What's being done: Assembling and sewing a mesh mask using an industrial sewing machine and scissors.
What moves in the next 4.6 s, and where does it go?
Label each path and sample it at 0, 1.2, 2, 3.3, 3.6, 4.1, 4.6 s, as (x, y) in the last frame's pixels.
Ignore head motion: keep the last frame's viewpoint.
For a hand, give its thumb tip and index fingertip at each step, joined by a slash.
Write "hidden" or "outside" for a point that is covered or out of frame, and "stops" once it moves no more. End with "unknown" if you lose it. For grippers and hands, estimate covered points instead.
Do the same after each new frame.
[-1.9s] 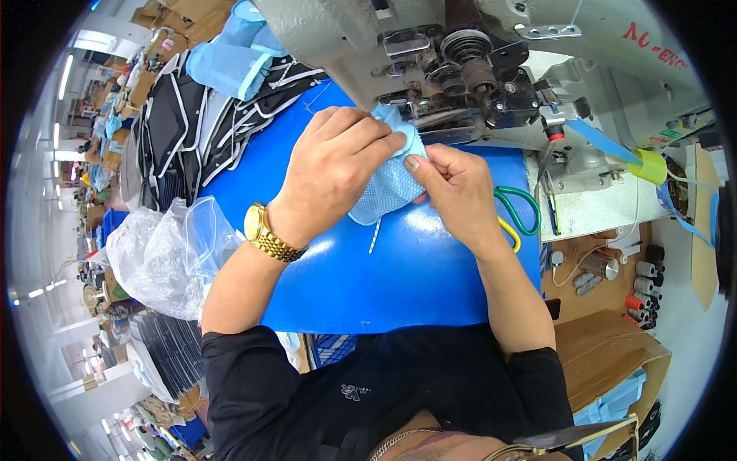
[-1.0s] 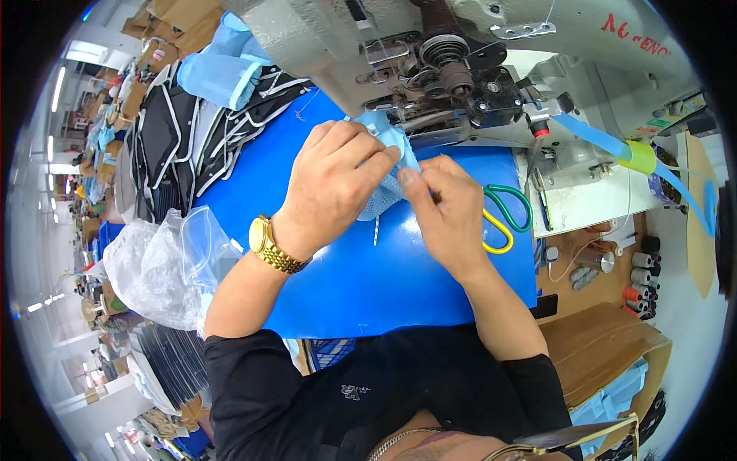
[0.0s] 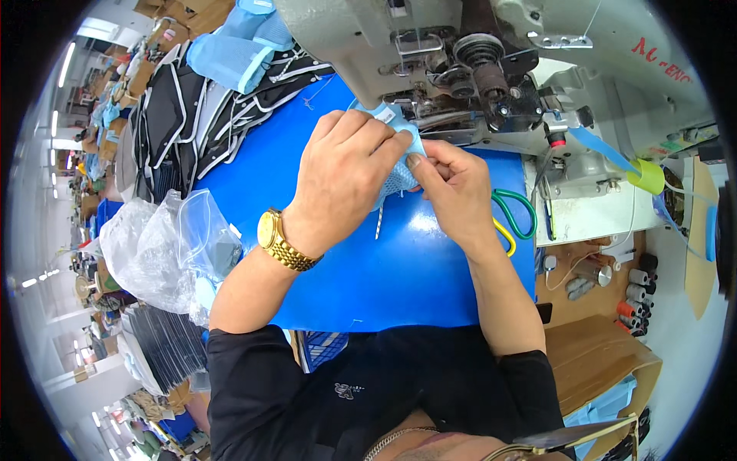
light blue mesh pouch: (396, 159) (397, 151) (396, 145) (382, 131) (381, 128) (366, 120) (382, 141)
left hand: (388, 159)/(401, 140) (384, 155)/(400, 139) (378, 150)/(392, 134) (392, 163)/(401, 150) (393, 160)/(402, 147) (402, 149)/(407, 139) (390, 174)/(395, 149)
right hand: (411, 161)/(405, 154) (417, 166)/(426, 176) (418, 158)/(424, 164) (413, 160)/(413, 158) (415, 156)/(411, 155) (416, 145)/(413, 155) (415, 145)/(416, 152)

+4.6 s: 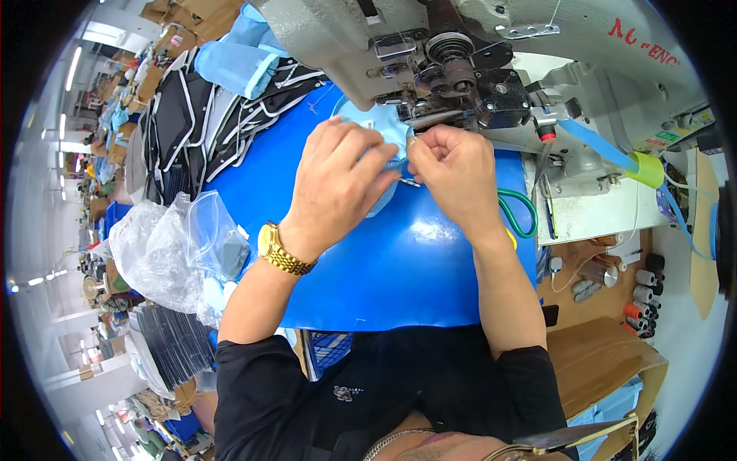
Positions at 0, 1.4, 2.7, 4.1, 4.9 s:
left hand: (388, 172)/(392, 148) (400, 168)/(401, 157) (388, 168)/(398, 149) (382, 153)/(386, 136) (392, 154)/(403, 138)
right hand: (413, 144)/(414, 151) (408, 168)/(398, 151) (402, 175)/(404, 141) (406, 181)/(401, 141) (410, 177)/(401, 137)

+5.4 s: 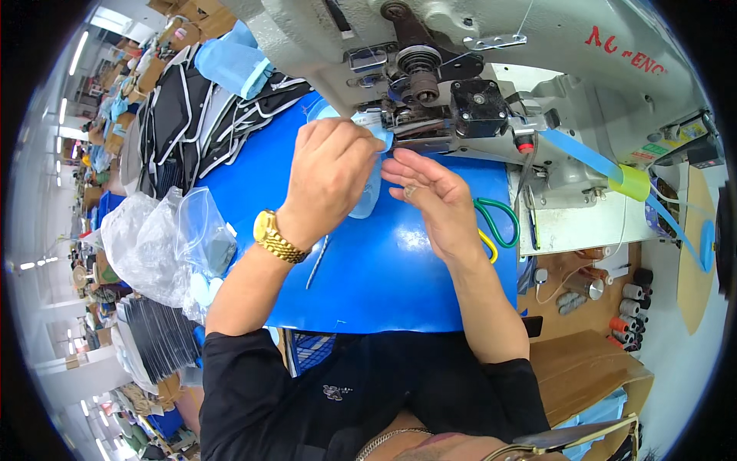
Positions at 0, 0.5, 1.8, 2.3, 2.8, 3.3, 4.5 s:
light blue mesh pouch: (366, 156) (353, 148) (341, 134) (327, 161) (338, 157) (343, 155) (334, 254)
left hand: (375, 156)/(379, 147) (378, 146)/(383, 138) (389, 149)/(392, 144) (376, 152)/(385, 136) (390, 151)/(399, 137) (394, 151)/(404, 139) (349, 305)/(353, 303)
right hand: (406, 186)/(397, 152) (678, 201)/(686, 171) unknown

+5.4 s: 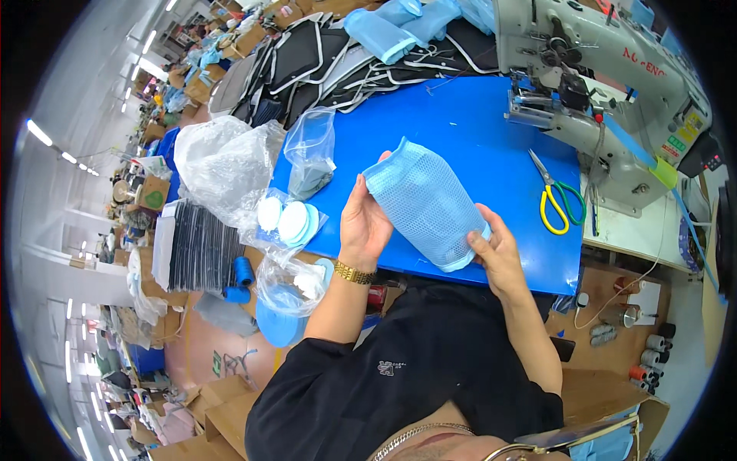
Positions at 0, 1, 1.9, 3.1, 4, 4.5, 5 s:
light blue mesh pouch: (424, 205) (399, 108) hidden hidden hidden hidden hidden
left hand: (354, 174)/(376, 164) (339, 91)/(342, 98) (491, 125)/(491, 119) (524, 118)/(514, 113) (514, 120)/(511, 117) (521, 119)/(513, 103) (526, 120)/(514, 102)
right hand: (466, 235)/(476, 211) (507, 233)/(513, 215) (500, 242)/(502, 233) (613, 139)/(625, 121) (610, 141)/(616, 139) (629, 166)/(641, 145) (562, 243)/(569, 230)

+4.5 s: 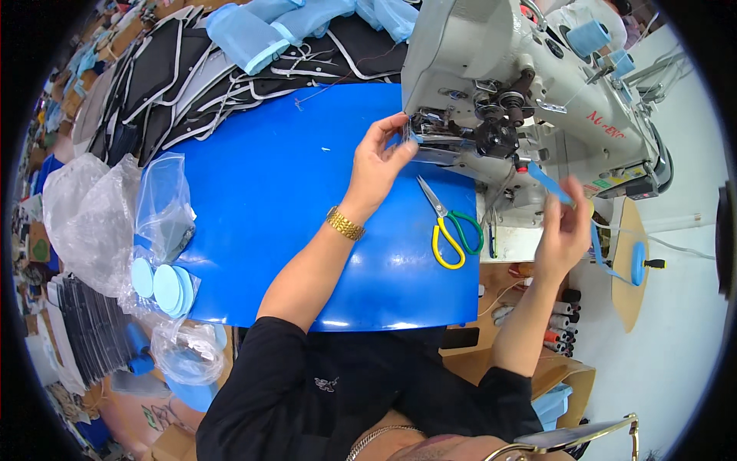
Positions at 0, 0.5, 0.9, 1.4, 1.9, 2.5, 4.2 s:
left hand: (412, 143)/(403, 121) (419, 145)/(405, 121) (414, 140)/(407, 120) (415, 143)/(406, 122) (414, 139)/(405, 119) (337, 190)/(332, 173) (360, 263)/(358, 225)
right hand: (540, 199)/(559, 178) (457, 265)/(463, 252) (454, 265)/(460, 253) (452, 265)/(457, 255) (450, 263)/(456, 253) (434, 248)/(443, 238) (520, 277)/(512, 261)

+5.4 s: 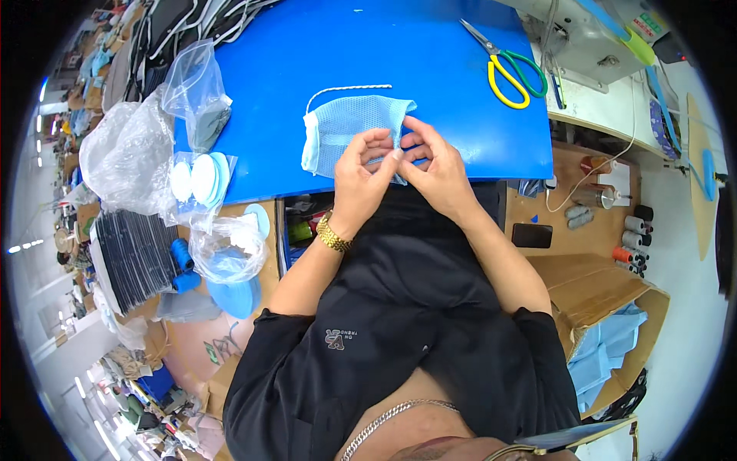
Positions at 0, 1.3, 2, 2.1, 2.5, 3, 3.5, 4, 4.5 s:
light blue mesh pouch: (355, 133) (380, 166) (381, 171) (381, 171) (380, 173) (379, 173) (380, 174) (382, 175) (364, 99)
yellow and green handled scissors: (502, 63) (503, 66) (464, 164) (465, 165) (458, 166) (463, 170) (464, 173) (471, 139) (442, 128)
left hand: (397, 154)/(388, 133) (406, 131)/(403, 126) (410, 140)/(413, 134) (409, 139)/(413, 133) (407, 141)/(410, 134) (406, 138)/(410, 134) (411, 143)/(412, 139) (420, 144)/(423, 131) (417, 147)/(399, 110)
right hand: (397, 163)/(405, 122) (517, 97)/(521, 60) (454, 196)/(463, 143) (454, 198)/(462, 144) (452, 197)/(454, 143) (455, 197)/(456, 148) (456, 200)/(456, 151) (442, 172)/(452, 129) (407, 141)/(427, 116)

